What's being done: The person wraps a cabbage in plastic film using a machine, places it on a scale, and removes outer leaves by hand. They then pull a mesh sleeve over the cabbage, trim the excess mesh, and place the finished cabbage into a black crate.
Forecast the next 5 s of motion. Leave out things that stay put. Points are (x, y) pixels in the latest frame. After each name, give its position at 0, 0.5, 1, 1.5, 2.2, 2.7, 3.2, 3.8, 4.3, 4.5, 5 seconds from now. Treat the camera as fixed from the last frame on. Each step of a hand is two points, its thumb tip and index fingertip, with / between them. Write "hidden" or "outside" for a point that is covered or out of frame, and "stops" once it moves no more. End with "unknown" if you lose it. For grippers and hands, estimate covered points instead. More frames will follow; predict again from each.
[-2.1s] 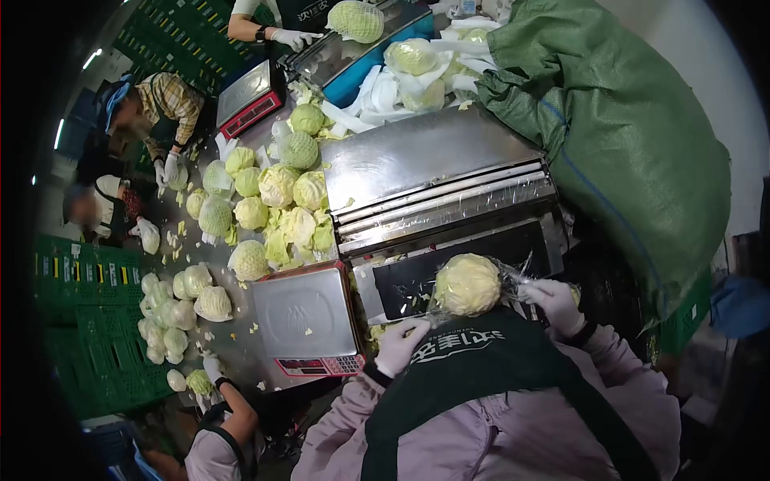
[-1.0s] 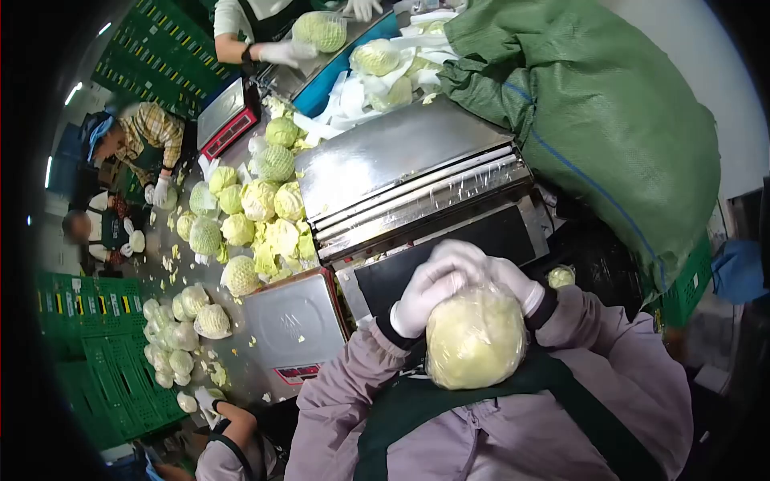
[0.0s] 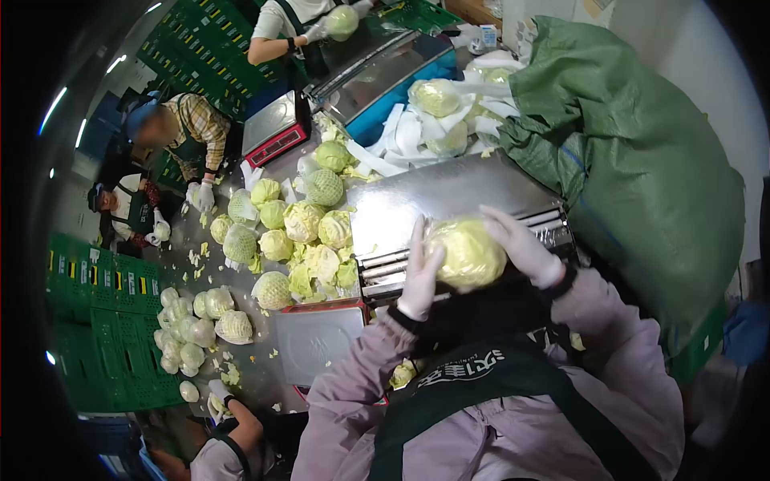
pale cabbage in plastic film: (466, 254) (454, 205) (457, 207) (457, 207) (457, 207) (476, 248) (483, 319) (529, 360) (611, 327) hidden hidden
clear plastic film sheet: hidden hidden hidden (464, 247) (440, 176) (467, 250) (478, 323) (543, 361) (616, 326) hidden hidden
left hand: (442, 248)/(425, 221) (453, 230)/(424, 204) (249, 305)/(241, 289) (409, 269)/(420, 261) (384, 201)/(378, 170) (441, 272)/(445, 235) (448, 333)/(440, 318) (540, 371)/(541, 325) (538, 366)/(540, 343) (532, 363)/(534, 345) (540, 354)/(537, 340)
right hand: (487, 226)/(479, 213) (437, 162)/(434, 160) (516, 212)/(506, 204) (520, 241)/(520, 238) (507, 159)/(494, 130) (503, 250)/(480, 226) (530, 309)/(524, 292) (554, 372)/(547, 332) (620, 319)/(627, 327) (603, 308)/(611, 313) (580, 325)/(579, 334)

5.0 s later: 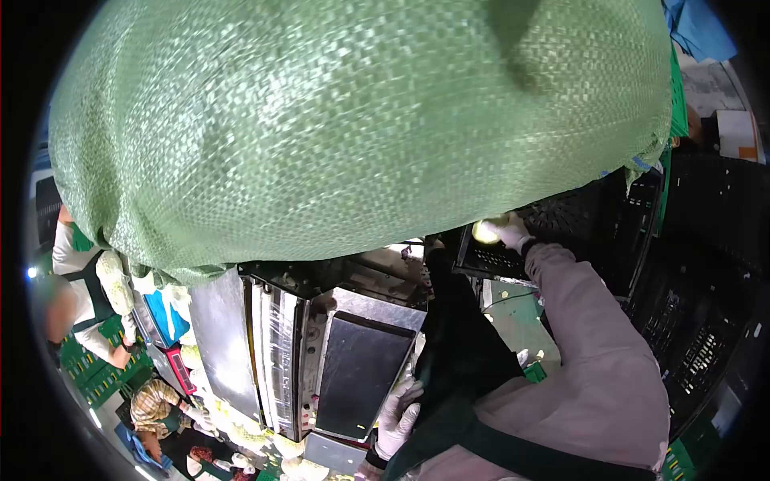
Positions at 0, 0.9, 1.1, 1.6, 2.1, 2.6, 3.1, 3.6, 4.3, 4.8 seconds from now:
large pale cabbage in foam net: (289, 442) (289, 442) (289, 442) (288, 443) (276, 458) (326, 475) outside outside outside outside
left hand: (419, 407)/(410, 381) (361, 452)/(345, 435) outside/(343, 475) (275, 454)/(287, 455) (276, 471)/(274, 460) (340, 478)/(328, 468) (373, 474)/(365, 476) (382, 475)/(372, 477) outside/(346, 477) outside/(323, 476)
right hand: (486, 221)/(498, 222) (478, 189)/(478, 174) (479, 248)/(482, 240) (336, 436)/(340, 427) (322, 457)/(314, 445) outside/(313, 480) (344, 477)/(329, 474) (353, 471)/(340, 468) outside/(330, 480) outside

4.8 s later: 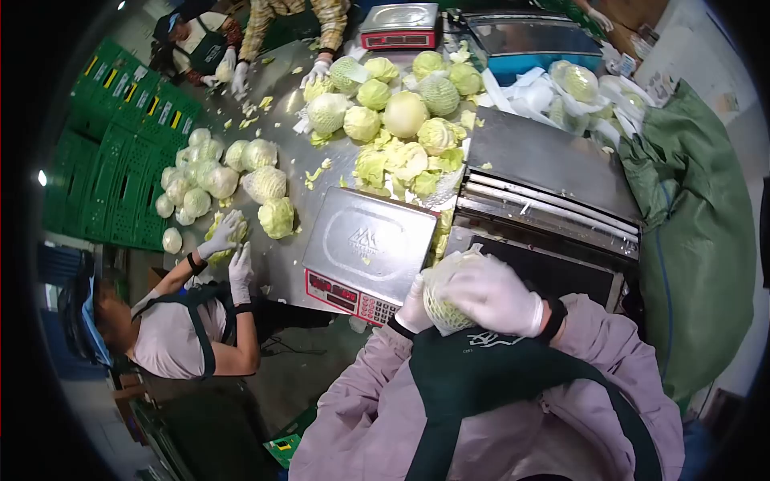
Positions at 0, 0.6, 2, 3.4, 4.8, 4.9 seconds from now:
large pale cabbage in foam net: (455, 291) (464, 277) (396, 251) (381, 250) stops
small yellow-green cabbage: (437, 136) (437, 136) (437, 136) (437, 136) (377, 195) (353, 209)
white foam mesh sleeve: hidden hidden hidden hidden (464, 68) (441, 85)
left hand: (416, 272)/(462, 257) (430, 277)/(451, 247) (370, 264)/(363, 236) (276, 182)/(277, 171) (356, 204)/(375, 184) (324, 224)/(352, 199)
right hand: (455, 300)/(444, 295) (510, 296)/(502, 297) (403, 225)/(399, 223) (519, 141)/(513, 140) (448, 94)/(439, 78) (444, 108)/(440, 92)

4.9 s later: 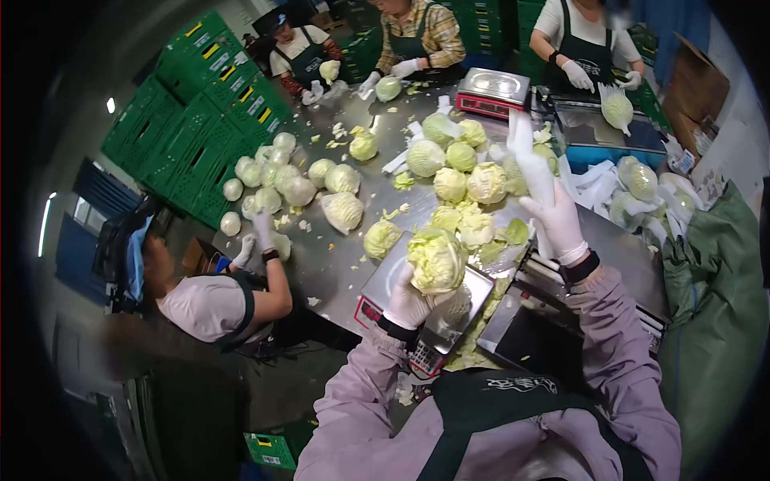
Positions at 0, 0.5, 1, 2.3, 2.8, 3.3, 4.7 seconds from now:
large pale cabbage in foam net: (448, 308) (448, 308) (448, 308) (448, 308) (448, 308) (448, 308) (594, 269)
small yellow-green cabbage: (436, 260) (393, 283) (386, 287) (386, 287) (394, 287) (367, 323) (620, 217)
white foam mesh sleeve: (534, 178) (514, 294) (457, 318) (446, 349) (379, 286) (351, 340) (621, 216)
left hand: (410, 265)/(435, 250) (403, 290)/(372, 264) (450, 321)/(453, 306) (396, 315)/(404, 311) (371, 300)/(377, 292) (362, 313)/(375, 298) (589, 272)/(593, 236)
right hand: (533, 199)/(531, 183) (515, 296)/(510, 286) (458, 354)/(456, 305) (441, 327)/(433, 330) (384, 263)/(391, 251) (375, 317)/(380, 307) (633, 216)/(620, 211)

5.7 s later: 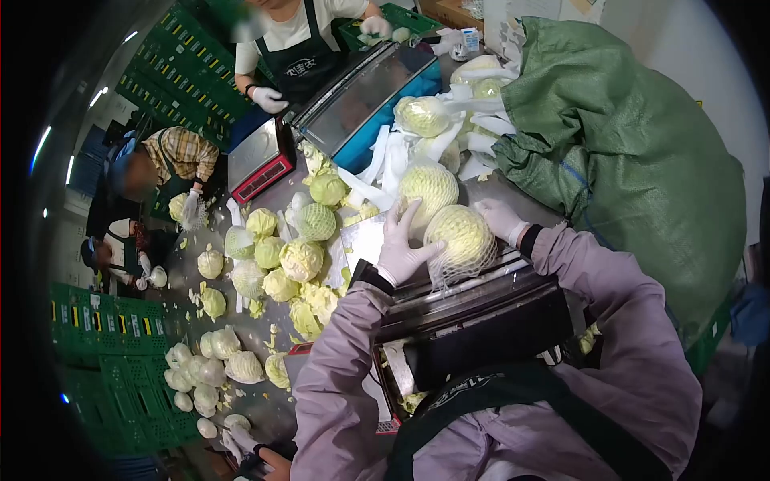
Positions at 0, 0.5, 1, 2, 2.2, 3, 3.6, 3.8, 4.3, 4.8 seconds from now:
small yellow-green cabbage: (428, 191) (424, 175) (384, 192) (441, 186) (439, 185) (434, 186) stops
white foam mesh sleeve: (428, 188) (423, 172) (383, 190) (442, 190) (440, 188) (437, 191) stops
clear plastic film sheet: hidden hidden hidden hidden hidden hidden (469, 281) (476, 279) (409, 240) (447, 232)
left hand: (442, 247)/(417, 202) (389, 212)/(384, 198) (379, 191)/(363, 187) (407, 174)/(418, 197) (410, 169)/(416, 175) (420, 183)/(408, 163) (392, 313)/(419, 299) (415, 308)/(431, 302) (288, 300)/(280, 275) (428, 258)/(419, 217)
right hand: (473, 203)/(471, 210) (477, 176)/(472, 166) (413, 170)/(414, 169) (442, 157)/(444, 167) (440, 158)/(443, 169) (445, 159)/(444, 168) (541, 263)/(521, 268) (537, 267)/(528, 265) (578, 194)/(557, 170) (462, 220)/(446, 184)

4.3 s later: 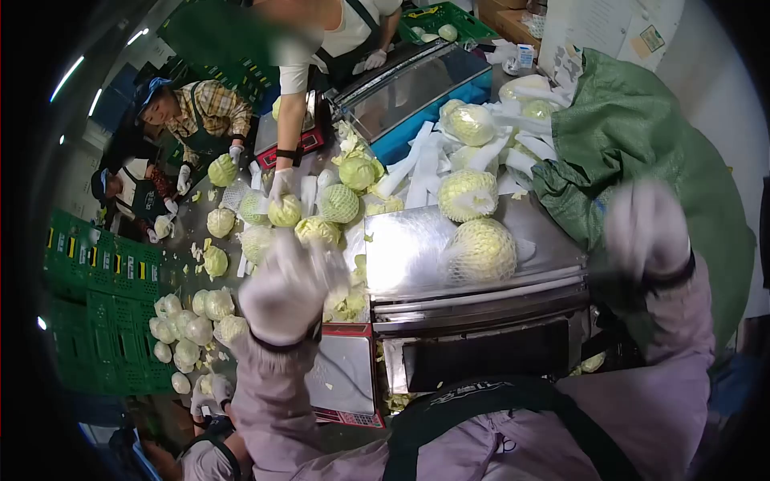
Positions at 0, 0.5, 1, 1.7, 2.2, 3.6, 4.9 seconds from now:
large pale cabbage in foam net: (482, 253) (481, 250) (504, 267) (482, 243) (487, 284) (474, 415) (501, 417)
small yellow-green cabbage: (467, 195) (467, 195) (476, 238) (475, 195) (480, 227) (478, 374) (547, 439)
white foam mesh sleeve: (469, 196) (469, 196) (472, 196) (475, 197) (481, 226) (478, 375) (546, 439)
clear plastic film sheet: (469, 250) (474, 243) (490, 264) (480, 217) (487, 259) (478, 399) (520, 426)
left hand: (321, 286)/(318, 258) (448, 264)/(449, 222) (471, 283)/(470, 258) (432, 238)/(437, 188) (468, 292)/(450, 220) (463, 395)/(476, 397) (475, 409)/(489, 411)
right hand: (623, 239)/(612, 213) (493, 234)/(485, 196) (534, 267)/(511, 249) (526, 214)/(509, 172) (510, 285)/(504, 217) (528, 394)/(527, 404) (520, 403)/(509, 407)

